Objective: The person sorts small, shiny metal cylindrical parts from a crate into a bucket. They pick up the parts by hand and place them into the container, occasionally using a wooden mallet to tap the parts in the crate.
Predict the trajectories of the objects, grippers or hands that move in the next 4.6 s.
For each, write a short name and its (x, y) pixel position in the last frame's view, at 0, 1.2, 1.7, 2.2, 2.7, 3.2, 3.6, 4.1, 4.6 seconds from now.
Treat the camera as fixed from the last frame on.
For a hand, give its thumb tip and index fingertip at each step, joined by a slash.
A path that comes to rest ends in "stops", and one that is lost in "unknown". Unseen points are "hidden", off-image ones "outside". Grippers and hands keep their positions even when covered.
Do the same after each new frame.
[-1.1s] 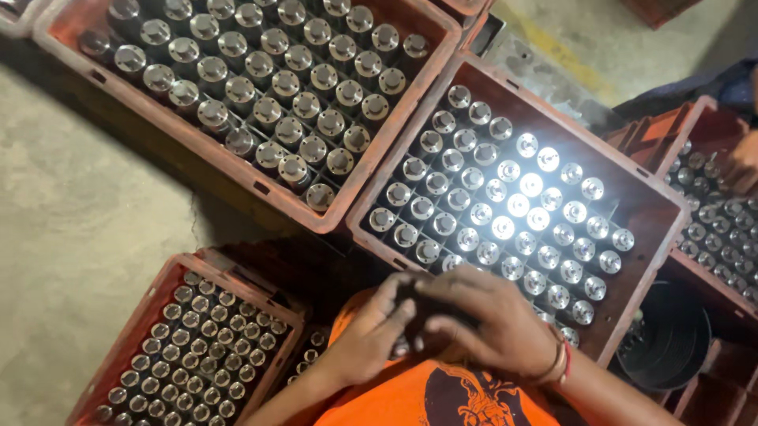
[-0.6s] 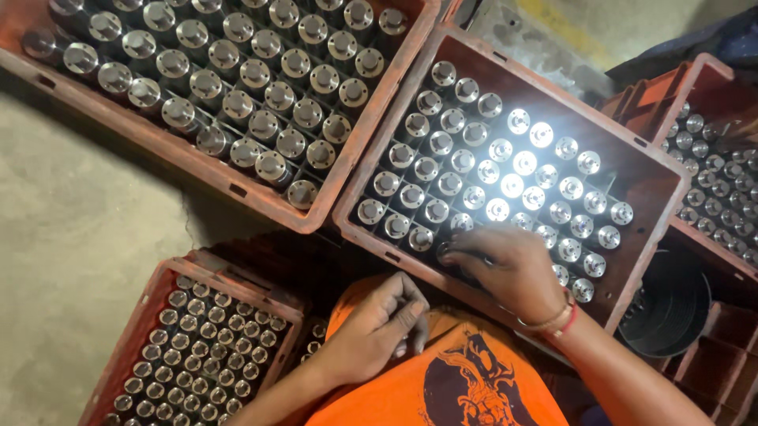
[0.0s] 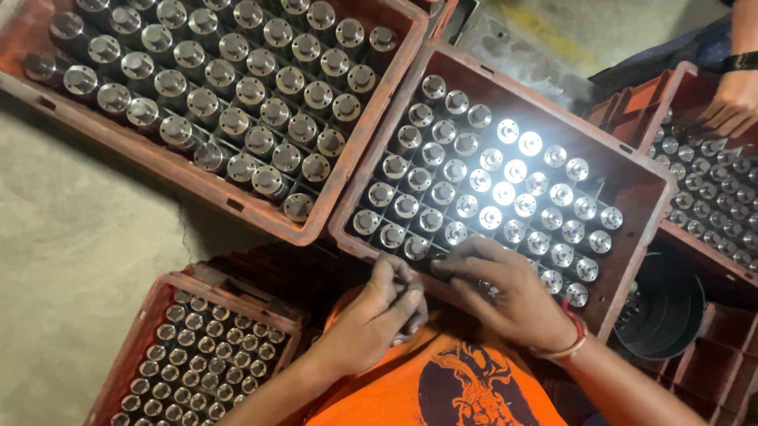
bunch of small dark metal pins: (405, 302) (408, 272) (427, 202) (424, 210) (427, 202) (426, 209) (417, 193) (417, 189) (428, 203)
left hand: (418, 292)/(410, 286) (422, 275)/(420, 266) (440, 201)/(433, 204) (435, 209)/(442, 186) (440, 202)/(437, 191) (432, 207)/(439, 166) (431, 208)/(434, 166) (423, 195)/(436, 175) (417, 225)/(437, 164)
right hand: (445, 300)/(435, 269) (439, 287)/(441, 264) (477, 201)/(478, 194) (466, 236)/(463, 218) (471, 194)/(472, 182) (468, 209)/(467, 185) (468, 185)/(473, 166) (485, 180)/(484, 163) (431, 223)/(433, 206)

